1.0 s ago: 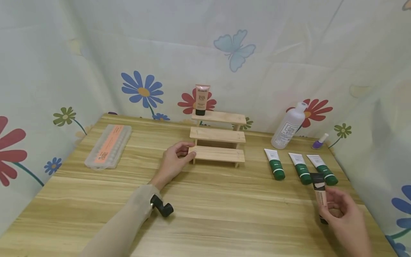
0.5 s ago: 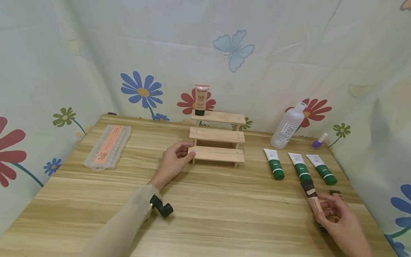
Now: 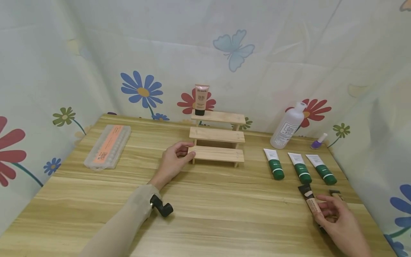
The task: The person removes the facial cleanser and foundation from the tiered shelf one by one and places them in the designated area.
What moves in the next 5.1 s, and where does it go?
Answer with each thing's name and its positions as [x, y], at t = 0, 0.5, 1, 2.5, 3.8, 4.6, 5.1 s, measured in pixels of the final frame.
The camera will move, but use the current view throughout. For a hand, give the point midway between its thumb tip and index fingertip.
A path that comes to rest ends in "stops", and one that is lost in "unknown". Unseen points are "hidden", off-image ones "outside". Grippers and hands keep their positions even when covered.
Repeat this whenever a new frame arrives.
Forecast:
pink BB cream tube with black cap: [201, 100] [201, 100] [201, 100] [201, 100] [212, 102] [252, 123] [271, 137]
right hand: [308, 200] [316, 194] [322, 177] [204, 102] [208, 101] [247, 122] [267, 134]

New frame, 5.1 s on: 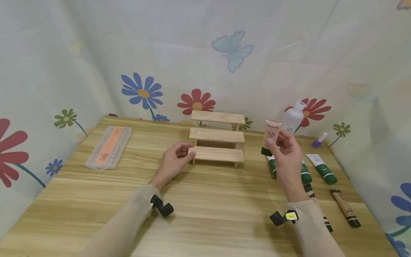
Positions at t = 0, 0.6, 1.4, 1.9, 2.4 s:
pink BB cream tube with black cap: [271, 137] [284, 164] [286, 195] [284, 199] [283, 201]
right hand: [266, 134] [278, 162] [280, 188] [278, 190] [279, 192]

